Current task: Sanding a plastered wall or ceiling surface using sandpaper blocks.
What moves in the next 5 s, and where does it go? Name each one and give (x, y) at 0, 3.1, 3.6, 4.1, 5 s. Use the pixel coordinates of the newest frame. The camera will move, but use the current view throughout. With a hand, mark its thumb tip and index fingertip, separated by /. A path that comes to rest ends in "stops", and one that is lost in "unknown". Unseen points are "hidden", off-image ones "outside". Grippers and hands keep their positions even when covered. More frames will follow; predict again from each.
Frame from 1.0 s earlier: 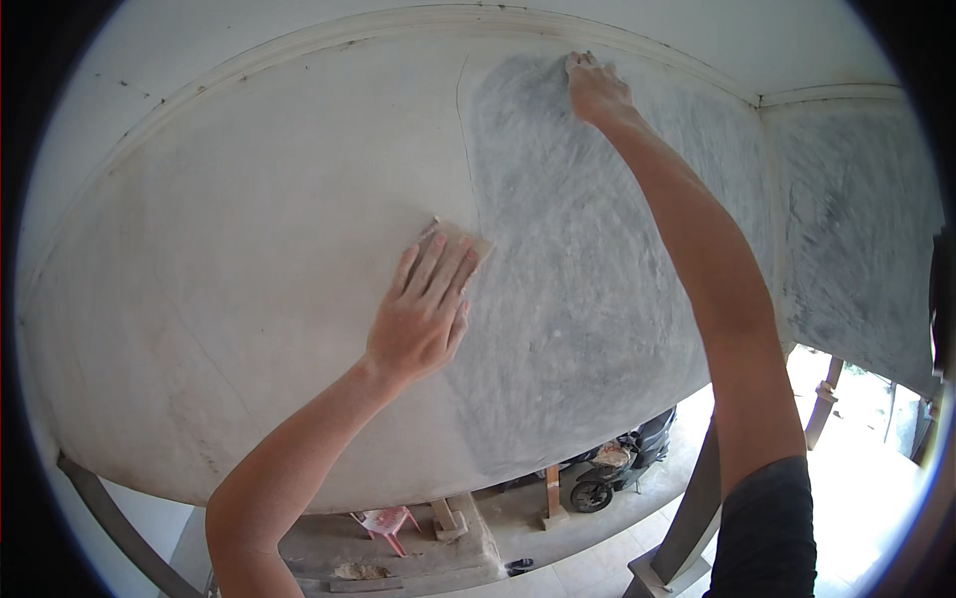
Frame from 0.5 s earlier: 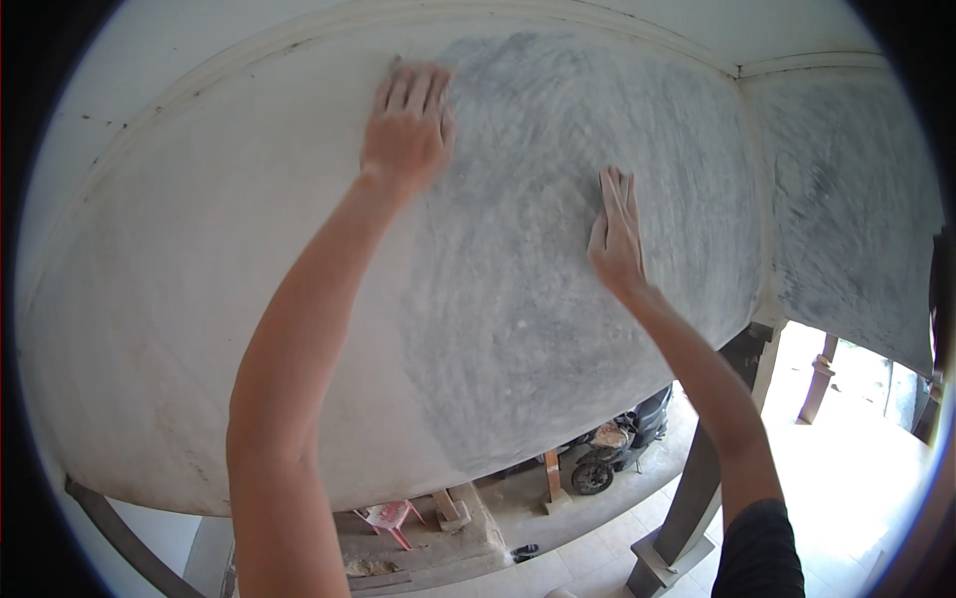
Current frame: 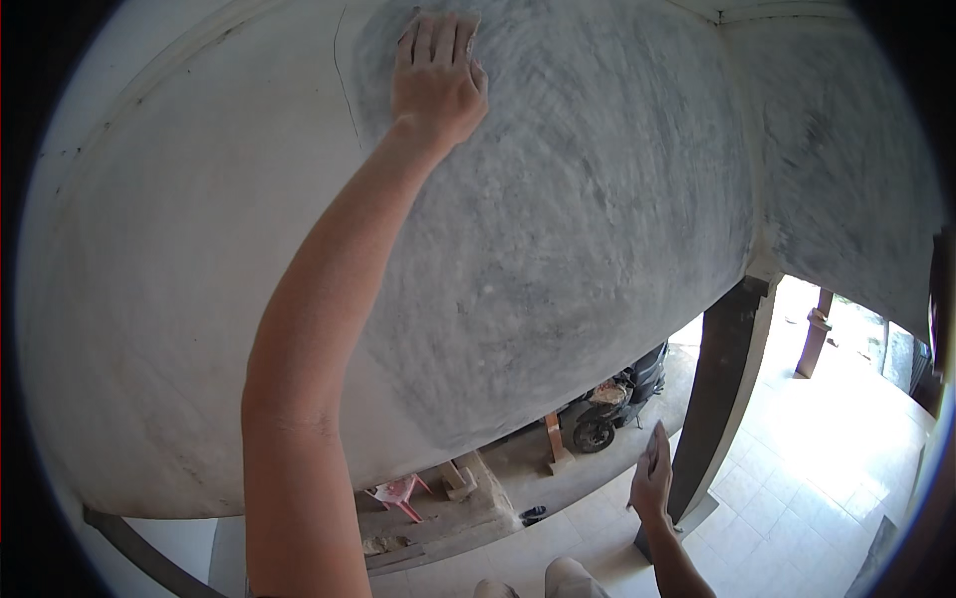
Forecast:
folded sandpaper piece: (441, 39) hidden (372, 144) (406, 134) (368, 299)
folded sandpaper piece: (654, 447) outside hidden hidden hidden
right hand: (646, 453)/(658, 421) outside outside outside outside

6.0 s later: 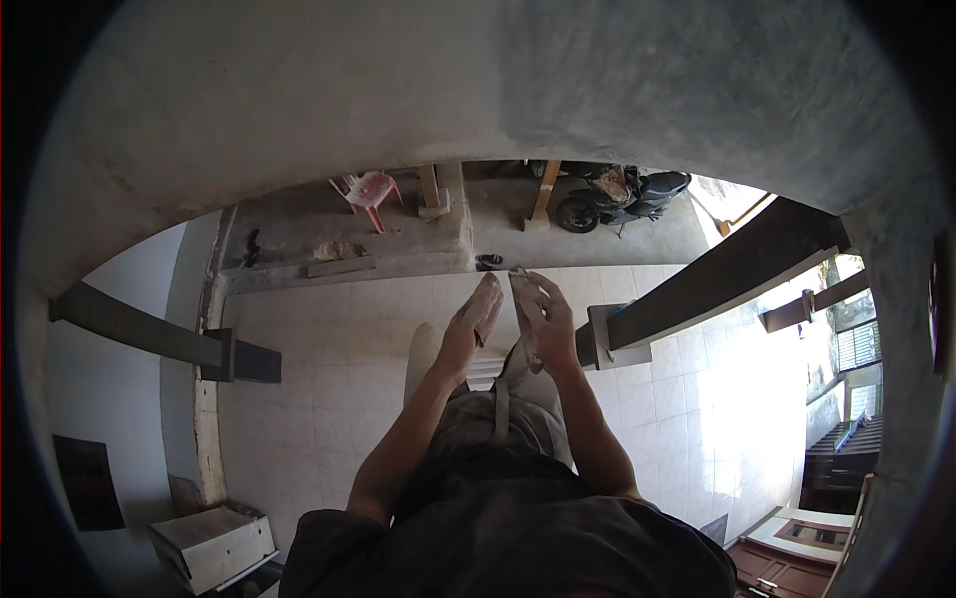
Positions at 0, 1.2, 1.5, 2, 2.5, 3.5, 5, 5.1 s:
folded sandpaper piece: (488, 308) (439, 323) (447, 320) (465, 339) (433, 333) (469, 329) (493, 362) (493, 360)
folded sandpaper piece: (523, 302) (482, 316) (487, 320) (486, 318) (461, 328) (503, 314) (527, 325) (527, 322)
left hand: (482, 292)/(494, 282) (460, 314)/(460, 303) (450, 319)/(452, 309) (447, 319)/(474, 324) (448, 329)/(456, 321) (467, 347)/(472, 316) (503, 366)/(503, 352) (503, 366)/(505, 353)
right hand: (527, 300)/(532, 279) (506, 322)/(504, 323) (489, 343)/(492, 332) (483, 353)/(480, 333) (469, 361)/(465, 343) (514, 319)/(509, 303) (491, 329)/(513, 309) (496, 327)/(512, 310)

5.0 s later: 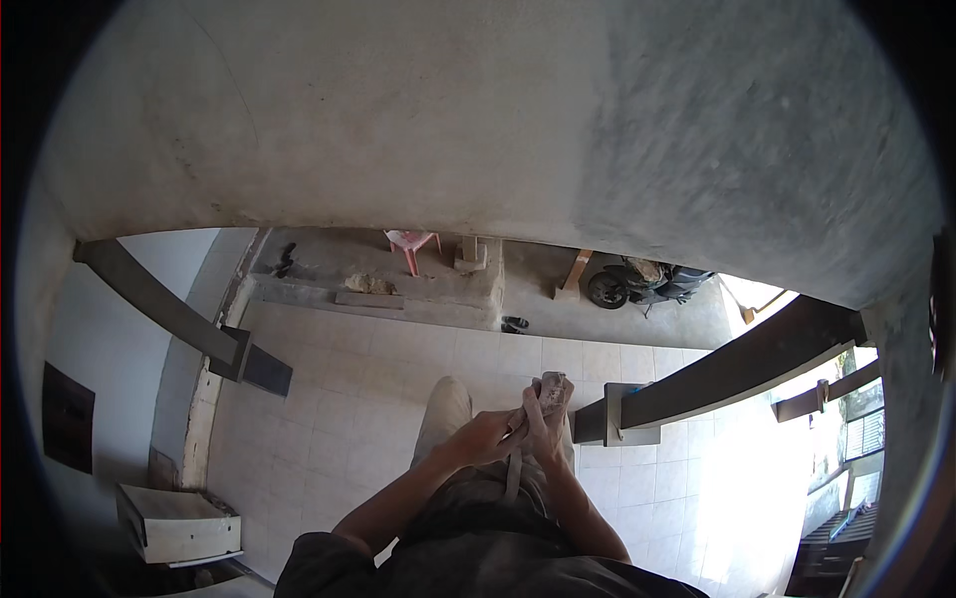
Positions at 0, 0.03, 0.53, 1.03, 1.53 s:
folded sandpaper piece: (515, 426) (516, 424) (478, 355) (403, 213) (435, 139)
folded sandpaper piece: (554, 396) (555, 394) (611, 386) (668, 381) (794, 79)
left hand: (524, 431)/(527, 419) (525, 432)/(528, 419) (478, 375)/(476, 351) (445, 249)/(420, 189) (494, 182)/(456, 119)
right hand: (520, 395)/(543, 380) (525, 394)/(542, 380) (595, 385)/(607, 370) (655, 378)/(676, 357) (776, 122)/(781, 52)

